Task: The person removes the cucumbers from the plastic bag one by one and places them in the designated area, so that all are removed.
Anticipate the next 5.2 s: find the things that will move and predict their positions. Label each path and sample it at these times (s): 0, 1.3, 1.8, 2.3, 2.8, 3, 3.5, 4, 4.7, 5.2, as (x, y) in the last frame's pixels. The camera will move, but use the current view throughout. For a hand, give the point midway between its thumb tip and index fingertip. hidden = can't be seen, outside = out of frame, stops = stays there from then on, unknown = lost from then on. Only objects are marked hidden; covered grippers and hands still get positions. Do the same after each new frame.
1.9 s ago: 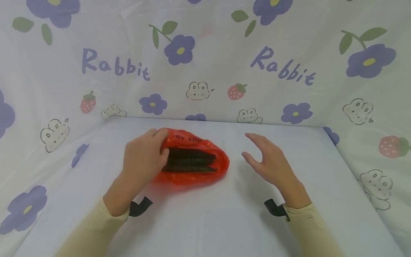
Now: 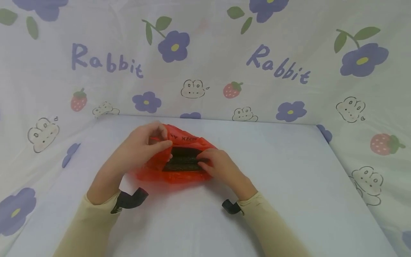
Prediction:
green cucumber: (178, 160) (178, 160) (176, 158) (177, 159) (183, 151) (189, 147) (206, 141) (224, 135) (241, 131) (250, 134)
right hand: (202, 159) (196, 166) (197, 166) (198, 159) (211, 150) (218, 147) (234, 141) (251, 138) (264, 133) (271, 135)

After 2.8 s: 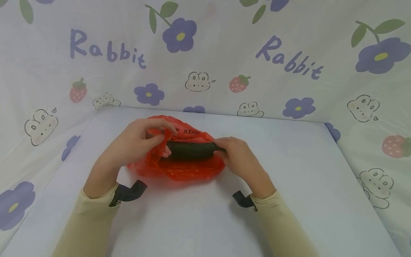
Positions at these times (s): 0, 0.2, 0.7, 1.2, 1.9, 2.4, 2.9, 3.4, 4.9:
green cucumber: (187, 148) (195, 145) (213, 138) (232, 133) (250, 129) (258, 131) (264, 135) (263, 139) (261, 142)
right hand: (216, 147) (223, 144) (240, 138) (258, 135) (272, 131) (279, 133) (284, 135) (281, 137) (278, 143)

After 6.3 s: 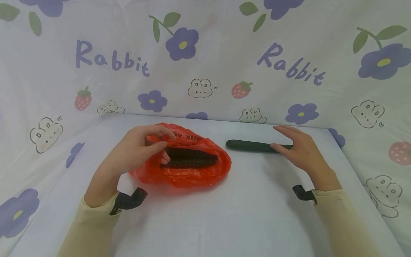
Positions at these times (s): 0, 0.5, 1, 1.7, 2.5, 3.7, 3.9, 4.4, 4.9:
right hand: (271, 136) (255, 136) (240, 138) (222, 145) (206, 154) (196, 160) (196, 161) stops

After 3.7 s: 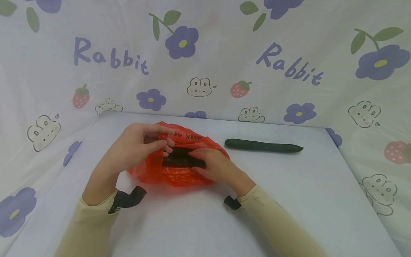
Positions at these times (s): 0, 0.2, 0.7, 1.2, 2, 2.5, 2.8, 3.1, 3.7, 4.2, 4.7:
green cucumber: (179, 162) (179, 162) (177, 163) (178, 164) (177, 163) (177, 161) (177, 156) (178, 154) (182, 153) (186, 153) (189, 152)
right hand: (195, 159) (195, 160) (194, 161) (194, 163) (195, 163) (194, 159) (196, 154) (197, 151) (203, 150) (212, 150) (218, 148)

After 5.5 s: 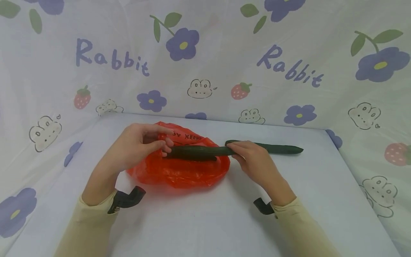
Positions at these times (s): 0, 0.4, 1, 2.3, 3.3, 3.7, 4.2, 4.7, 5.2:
green cucumber: (199, 151) (210, 148) (231, 144) (253, 147) (257, 158) (258, 158) (259, 158) (262, 161) (262, 161)
right hand: (232, 150) (239, 148) (257, 146) (283, 151) (279, 157) (278, 158) (277, 159) (276, 157) (269, 152)

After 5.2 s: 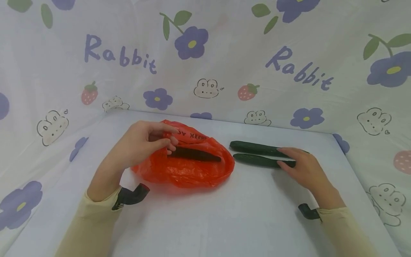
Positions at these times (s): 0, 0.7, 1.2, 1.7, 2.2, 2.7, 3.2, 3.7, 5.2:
right hand: (275, 154) (261, 148) (248, 145) (236, 144) (221, 148) (212, 152) (204, 153) (202, 152) (195, 152)

